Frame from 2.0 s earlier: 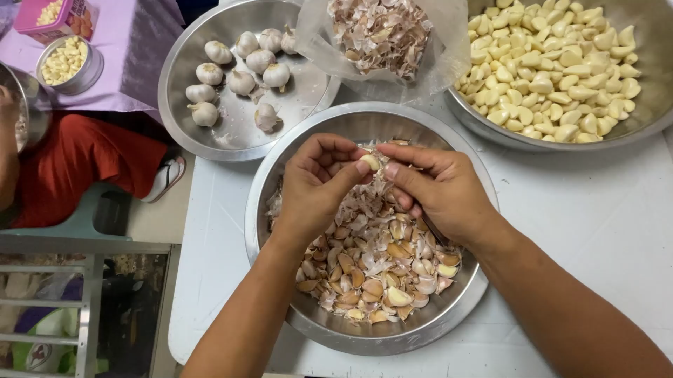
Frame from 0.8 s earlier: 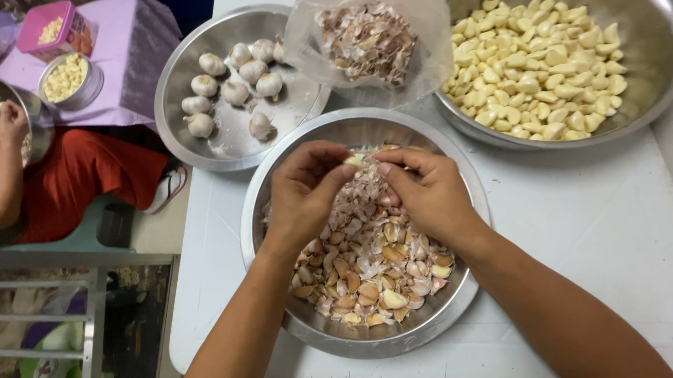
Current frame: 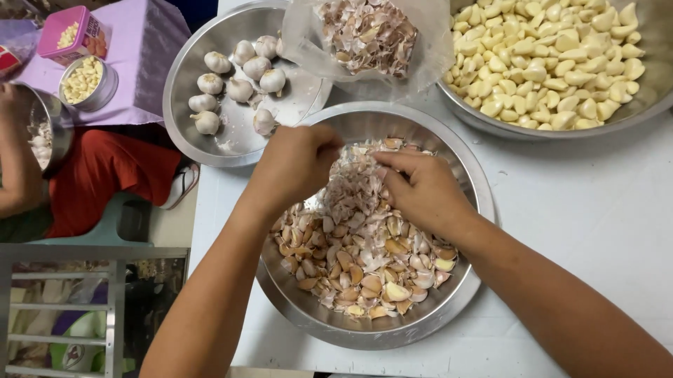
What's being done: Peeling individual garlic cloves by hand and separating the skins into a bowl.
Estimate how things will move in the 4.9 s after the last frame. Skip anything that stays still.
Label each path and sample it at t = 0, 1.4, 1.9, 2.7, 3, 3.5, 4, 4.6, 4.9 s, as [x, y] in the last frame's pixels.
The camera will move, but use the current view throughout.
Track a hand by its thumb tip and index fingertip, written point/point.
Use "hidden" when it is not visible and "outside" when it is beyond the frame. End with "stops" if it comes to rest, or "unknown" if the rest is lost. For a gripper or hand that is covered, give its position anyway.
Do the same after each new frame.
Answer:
small dark-handled knife: hidden hidden hidden [422, 203] [424, 201] [437, 194] [427, 201] [427, 200] [431, 196]
plump garlic clove: hidden hidden [352, 161] [356, 145] [359, 147] [358, 151] [352, 143] [362, 153] [354, 148]
left hand: [337, 151]/[345, 150] [343, 182]/[357, 172] [347, 165]/[343, 150] [358, 152]/[360, 138] [361, 154]/[358, 136] [362, 159]/[360, 143] [349, 149]/[341, 129] [364, 162]/[355, 144] [353, 155]/[347, 138]
right hand: [386, 175]/[368, 159] [384, 153]/[370, 141] [381, 162]/[369, 151] [379, 156]/[369, 139] [376, 156]/[366, 140] [392, 133]/[385, 127] [375, 159]/[366, 146] [380, 151]/[370, 139] [387, 142]/[379, 130]

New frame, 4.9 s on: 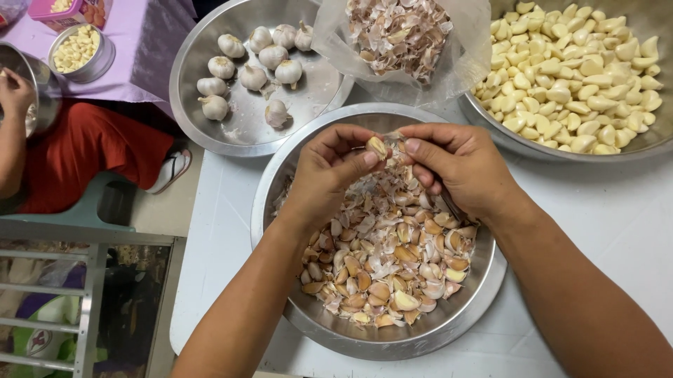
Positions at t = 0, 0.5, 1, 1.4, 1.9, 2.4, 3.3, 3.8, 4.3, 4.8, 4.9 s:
small dark-handled knife: [451, 205] [445, 211] [455, 214] [445, 209] [446, 211] [446, 212] [447, 218] [450, 216] [447, 216] [446, 213] [450, 209]
plump garlic clove: [376, 148] [387, 148] [386, 151] [377, 151] [382, 151] [388, 149] [387, 148] [396, 145] [384, 146] [386, 153] [376, 148]
left hand: [376, 156]/[370, 137] [385, 159]/[369, 135] [375, 156]/[381, 138] [371, 149]/[370, 140] [386, 157]/[379, 140] [395, 155]/[384, 144] [392, 156]/[381, 139] [397, 152]/[391, 139] [384, 148]/[389, 127] [385, 153]/[385, 143] [373, 151]/[372, 145]
right hand: [412, 146]/[403, 132] [398, 160]/[388, 139] [402, 162]/[386, 142] [400, 162]/[390, 136] [398, 158]/[387, 137] [400, 155]/[391, 136] [402, 156]/[393, 139] [411, 147]/[402, 134] [409, 147]/[401, 133] [407, 150]/[400, 135] [423, 133]/[413, 117]

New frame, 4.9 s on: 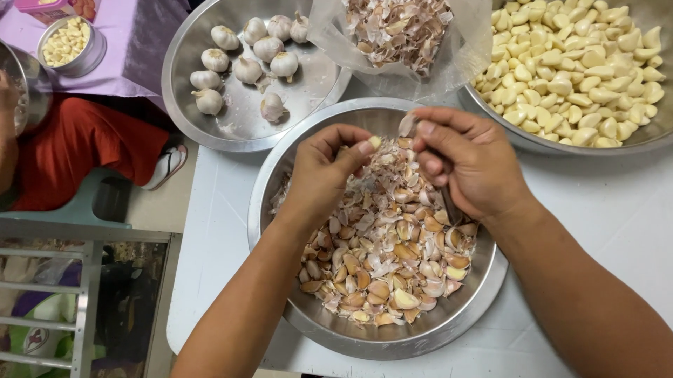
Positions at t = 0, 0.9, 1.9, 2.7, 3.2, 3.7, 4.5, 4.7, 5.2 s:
plump garlic clove: [374, 143] [383, 146] [387, 155] [383, 151] [382, 151] [382, 151] [382, 146] [375, 140] [366, 140]
left hand: [371, 146]/[370, 139] [375, 145]/[377, 136] [382, 151]/[381, 143] [377, 148]/[376, 138] [378, 147]/[377, 138] [383, 149]/[375, 134] [381, 151]/[376, 138] [371, 148]/[368, 124] [363, 144]/[366, 124]
right hand: [422, 127]/[412, 110] [399, 154]/[389, 135] [400, 151]/[392, 138] [396, 155]/[387, 138] [395, 156]/[385, 140] [399, 154]/[390, 145] [418, 129]/[407, 120] [411, 138]/[401, 127] [392, 158]/[374, 140]

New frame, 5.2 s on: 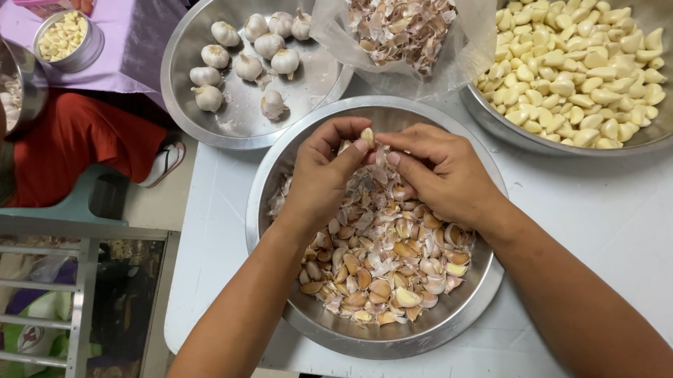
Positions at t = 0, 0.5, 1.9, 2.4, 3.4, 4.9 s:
plump garlic clove: [367, 138] [372, 139] [371, 140] [380, 147] [368, 141] [379, 158]
left hand: [364, 141]/[367, 122] [370, 143]/[364, 132] [370, 144]/[368, 129] [376, 151]/[376, 136] [364, 147]/[364, 131] [372, 155]/[380, 144]
right hand: [393, 156]/[376, 137] [391, 154]/[379, 127] [407, 144]/[399, 116] [399, 153]/[387, 136] [406, 148]/[396, 127] [416, 132]/[403, 121]

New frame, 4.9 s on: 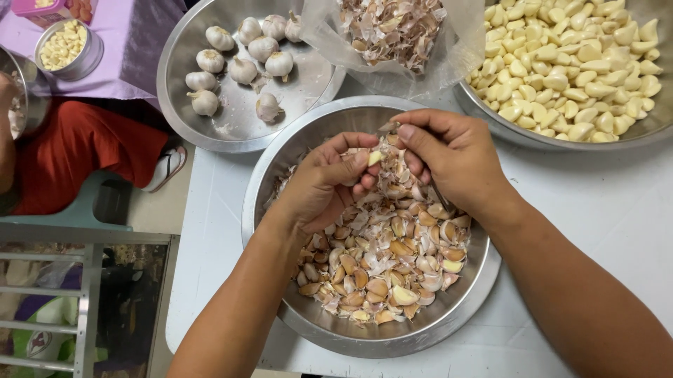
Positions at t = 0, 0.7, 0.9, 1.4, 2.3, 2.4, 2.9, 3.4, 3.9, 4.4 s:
pinkish garlic clove: hidden hidden hidden [354, 150] [365, 145] [359, 141] [368, 153] [372, 150] [382, 150] [360, 148]
left hand: [367, 155]/[375, 144] [527, 84]/[520, 56] [399, 126]/[422, 103] [361, 162]/[349, 142] [366, 150]/[358, 134] [357, 146]/[350, 133] [362, 152]/[361, 141] [372, 158]/[368, 144] [381, 160]/[377, 149] [356, 152]/[358, 136]
right hand: [410, 131]/[397, 121] [417, 166]/[403, 162] [396, 161]/[377, 151] [395, 161]/[382, 140] [387, 155]/[376, 137] [392, 162]/[382, 139] [383, 157]/[372, 142] [384, 158]/[372, 142] [401, 144]/[392, 131] [392, 158]/[380, 136]

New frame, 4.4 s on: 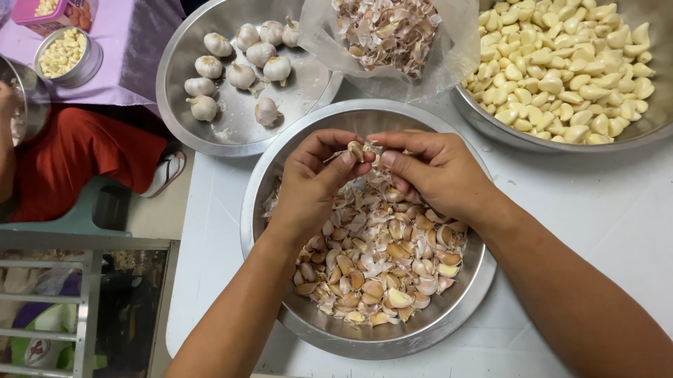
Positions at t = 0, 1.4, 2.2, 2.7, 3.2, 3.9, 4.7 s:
pinkish garlic clove: [356, 150] [374, 163] [358, 151] [364, 156] [364, 158] [365, 153] [367, 153]
left hand: [353, 154]/[354, 138] [371, 160]/[370, 152] [356, 157]/[350, 136] [360, 160]/[353, 137] [364, 165]/[358, 136] [370, 164]/[361, 142] [371, 160]/[361, 144]
right hand: [388, 159]/[376, 138] [376, 163]/[364, 149] [378, 161]/[365, 130] [378, 157]/[367, 138] [398, 146]/[388, 127] [385, 156]/[372, 136] [384, 161]/[371, 142]

